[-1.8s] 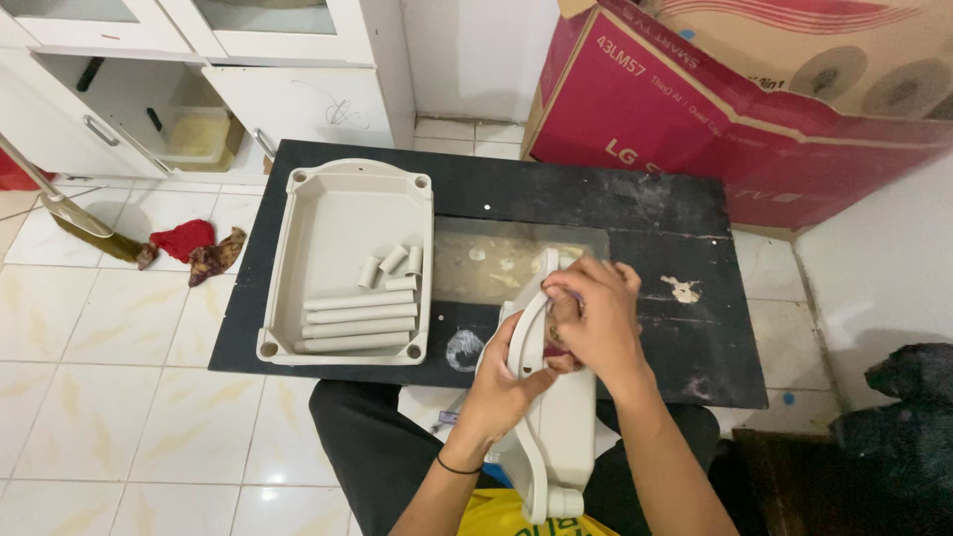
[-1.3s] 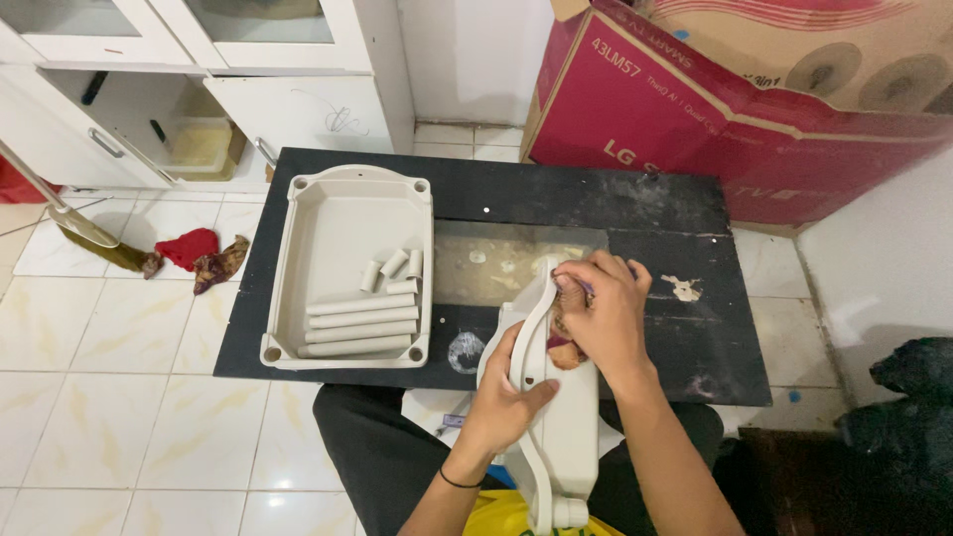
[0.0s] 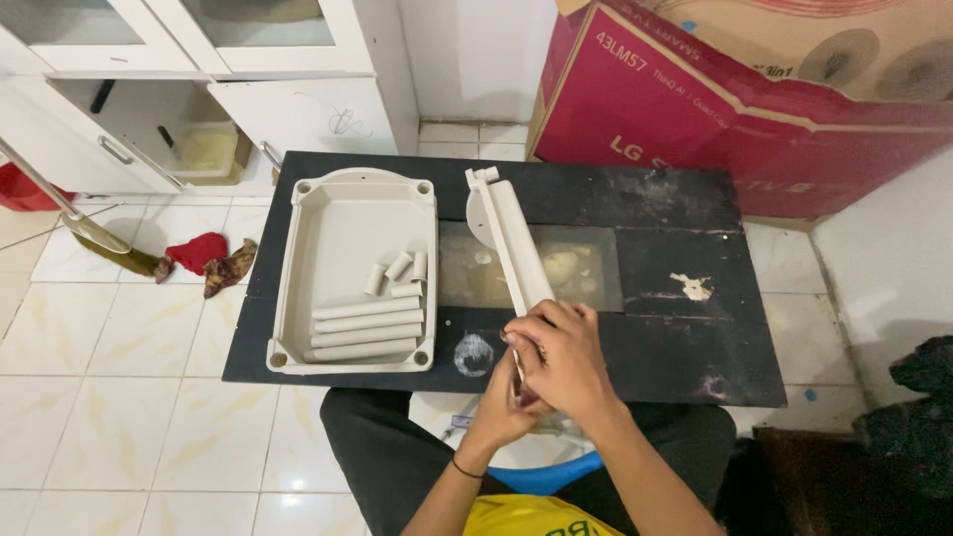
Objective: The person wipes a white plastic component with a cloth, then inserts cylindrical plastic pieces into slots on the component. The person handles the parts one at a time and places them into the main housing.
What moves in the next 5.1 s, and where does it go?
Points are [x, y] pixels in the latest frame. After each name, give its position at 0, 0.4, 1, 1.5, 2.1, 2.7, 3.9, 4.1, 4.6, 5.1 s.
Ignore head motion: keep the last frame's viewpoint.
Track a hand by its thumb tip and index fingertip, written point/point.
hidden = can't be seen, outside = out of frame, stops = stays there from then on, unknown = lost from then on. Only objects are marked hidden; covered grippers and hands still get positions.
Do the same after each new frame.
white plastic rack tray: [514, 268] [535, 263] [532, 271] [551, 289] [552, 333] [543, 336] stops
brown and red patterned cloth: [527, 390] [526, 360] [536, 387] [551, 289] [537, 359] [547, 365] [562, 344] [577, 315] [544, 328] [561, 282]
left hand: [552, 402]/[529, 334] [539, 392]/[526, 348] [509, 358]/[500, 325] [540, 360]/[506, 320] [488, 369]/[495, 360] [470, 377]/[478, 382] [500, 351]/[487, 325] [518, 357]/[512, 325] [517, 364]/[510, 340] [518, 359]/[511, 329]
right hand: [510, 336]/[508, 332] [509, 309]/[509, 304] [508, 351]/[514, 341] [536, 264]/[541, 259] [505, 359]/[493, 329] [518, 360]/[524, 326] [534, 342]/[541, 324] [548, 306]/[560, 289] [515, 343]/[522, 314] [535, 285]/[546, 257]

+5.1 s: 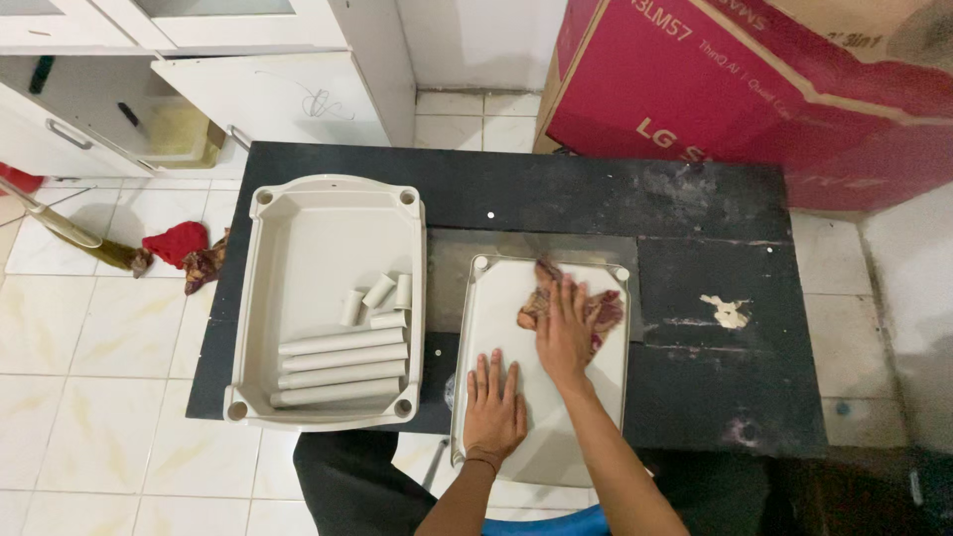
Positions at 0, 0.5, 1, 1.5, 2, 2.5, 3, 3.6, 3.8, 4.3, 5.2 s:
brown and red patterned cloth: [570, 310] [550, 327] [585, 351] [604, 303] [597, 359] [596, 302] [597, 378] [606, 365] [610, 338] [482, 338] [458, 337]
left hand: [518, 398]/[511, 362] [518, 398]/[511, 359] [519, 398]/[512, 361] [518, 399]/[511, 361] [519, 398]/[511, 361] [520, 394]/[511, 358] [522, 394]/[508, 361] [520, 393]/[495, 360] [508, 390]/[491, 357] [446, 377]/[444, 359] [410, 359]/[405, 341]
right hand: [540, 312]/[554, 279] [527, 345]/[527, 307] [559, 359]/[580, 326] [587, 310]/[623, 284] [573, 369]/[610, 340] [584, 306]/[623, 280] [590, 382]/[631, 359] [604, 372]/[636, 343] [606, 352]/[628, 319] [480, 332]/[498, 300] [459, 333]/[444, 313]

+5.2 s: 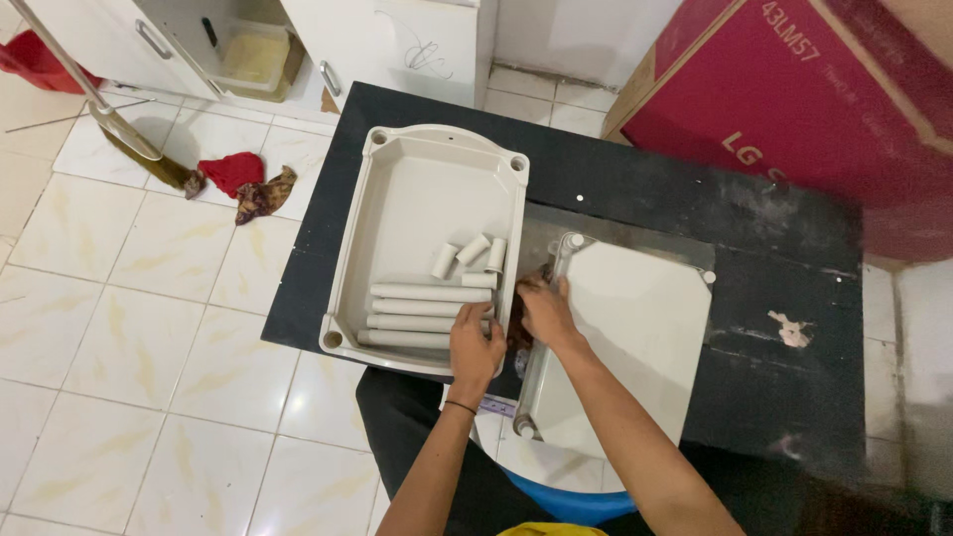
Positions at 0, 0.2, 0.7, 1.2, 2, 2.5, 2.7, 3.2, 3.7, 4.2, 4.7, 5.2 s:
white plastic rack tray: [618, 345] [618, 345] [618, 345] [619, 348] [643, 340] [655, 326] [651, 322] [657, 314] [657, 312] [647, 301] [645, 299] [651, 304]
short white plastic cylinder: [479, 280] [479, 280] [480, 275] [555, 323] [613, 399] [664, 434] [672, 444] [670, 457] [677, 457] [671, 447] [667, 446] [675, 438]
left hand: [493, 323]/[490, 305] [492, 322]/[488, 303] [501, 334]/[502, 316] [528, 402]/[511, 384] [581, 381]/[577, 400] [603, 375]/[613, 373] [602, 363]/[607, 355] [589, 358]/[601, 349] [597, 359]/[607, 358] [600, 370]/[616, 370] [608, 370]/[616, 381] [629, 384]/[641, 387]
right hand: [532, 308]/[520, 286] [522, 287]/[512, 274] [491, 286]/[489, 265] [558, 338]/[566, 315] [627, 388]/[628, 368] [673, 422]/[679, 399] [672, 444]/[686, 432] [652, 437]/[655, 427] [661, 430]/[664, 424] [686, 414]/[682, 382] [682, 422]/[664, 398] [694, 405]/[695, 364]

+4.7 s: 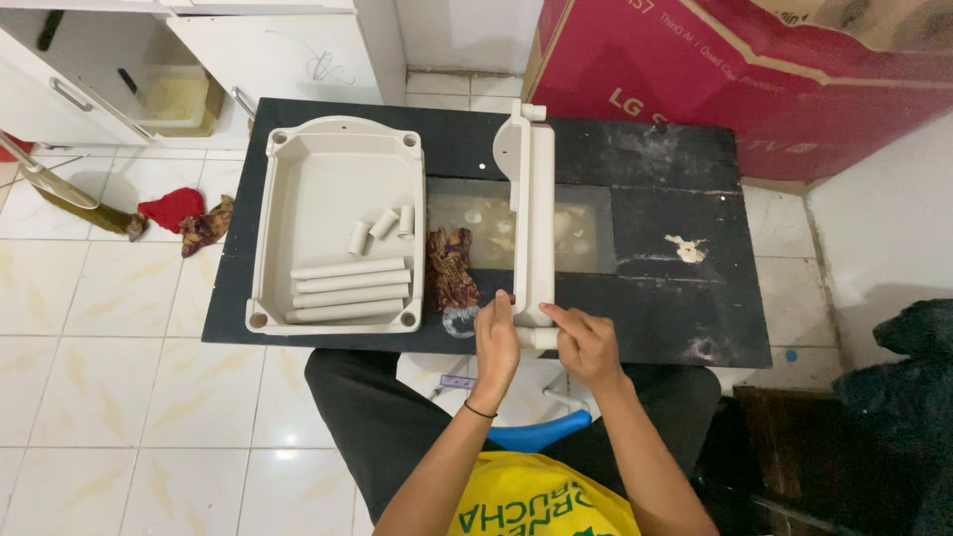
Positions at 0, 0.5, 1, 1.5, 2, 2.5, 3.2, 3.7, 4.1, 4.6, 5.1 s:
white plastic rack tray: [532, 232] [535, 234] [528, 239] [532, 243] [529, 241] [529, 242] [522, 252] [523, 252] [525, 257] [523, 258] [519, 245]
short white plastic cylinder: [548, 338] [557, 333] [556, 341] [555, 343] [556, 345] [553, 346] [578, 345] [576, 360] [574, 377] [571, 378] [563, 363]
left hand: [500, 291]/[517, 306] [515, 297]/[533, 303] [513, 325]/[516, 299] [512, 335]/[510, 306] [511, 319]/[525, 318] [511, 325]/[522, 321] [514, 320]/[527, 329] [509, 305]/[535, 306] [519, 323]/[535, 320] [524, 333]/[533, 319] [520, 326]/[526, 309]
right hand: [566, 321]/[545, 302] [574, 306]/[570, 272] [575, 312]/[565, 285] [579, 314]/[564, 295] [578, 324]/[559, 325] [577, 323]/[558, 327] [588, 328]/[574, 273] [588, 305]/[545, 281] [584, 319]/[549, 294] [576, 317]/[554, 289] [559, 308]/[549, 277]

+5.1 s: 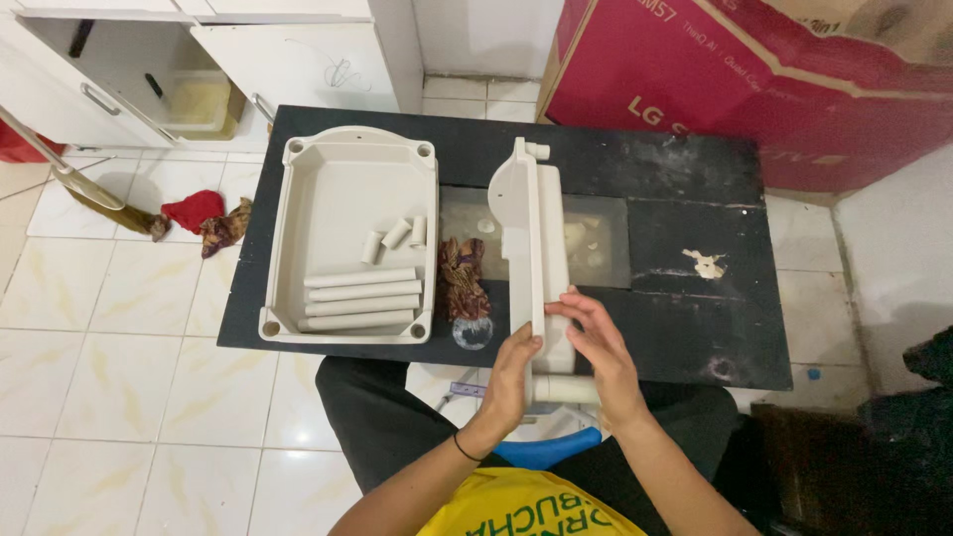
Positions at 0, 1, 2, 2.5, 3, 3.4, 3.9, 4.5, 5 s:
white plastic rack tray: [532, 265] [539, 226] [538, 227] [563, 251] [554, 245] [559, 240] [554, 243] [547, 251] [547, 249]
short white plastic cylinder: [573, 389] [589, 367] hidden hidden hidden hidden hidden hidden hidden
left hand: [531, 346]/[538, 328] [576, 353]/[554, 326] [532, 383]/[536, 368] [524, 391]/[549, 340] [598, 399]/[566, 290] [597, 346]/[582, 314] [591, 351]/[581, 315] [532, 350]/[574, 294] [438, 260]/[438, 254]
right hand: [571, 332]/[561, 299] [523, 264]/[557, 212] [524, 351]/[571, 296] [524, 368]/[558, 344] [525, 366]/[557, 331] [527, 365]/[554, 338] [531, 373]/[566, 339] [538, 337]/[575, 292] [540, 339]/[624, 289]

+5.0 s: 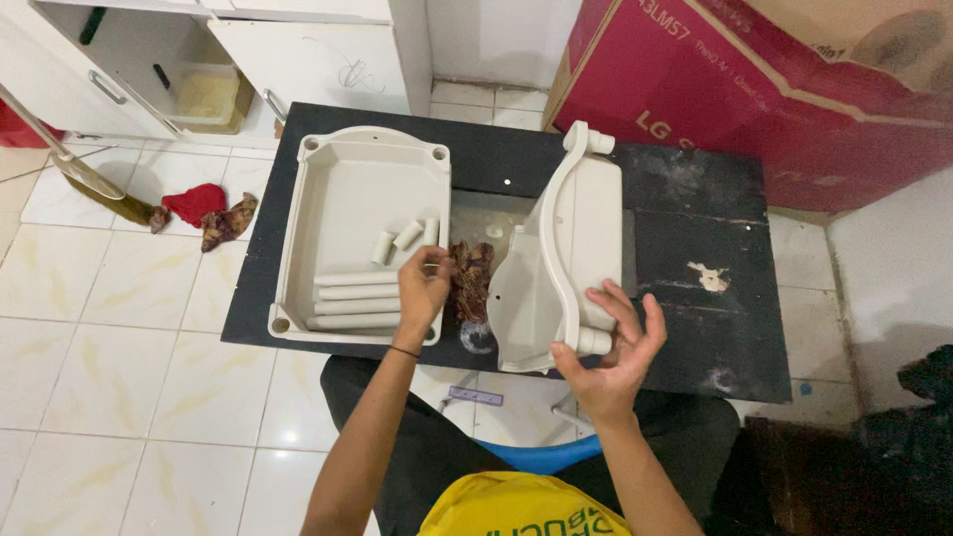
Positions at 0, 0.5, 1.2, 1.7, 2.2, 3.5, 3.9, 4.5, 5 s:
white plastic rack tray: [566, 253] [559, 248] [552, 253] [555, 259] [574, 229] [576, 241] [572, 243] stops
short white plastic cylinder: [383, 247] [383, 245] [382, 245] [468, 208] [604, 293] [631, 322] [635, 346] [619, 345] [612, 342]
left hand: [447, 260]/[447, 254] [388, 252]/[376, 240] [387, 258]/[376, 243] [478, 227]/[461, 199] [590, 318]/[588, 278] [566, 340]/[586, 308] [558, 343]/[574, 324] stops
right hand: [555, 343]/[643, 296] [557, 346]/[645, 302] [561, 342]/[640, 301] [557, 347]/[636, 300] [549, 341]/[632, 294] [630, 324]/[641, 316] [633, 347]/[645, 308] [615, 351]/[617, 315] [611, 342]/[617, 308]

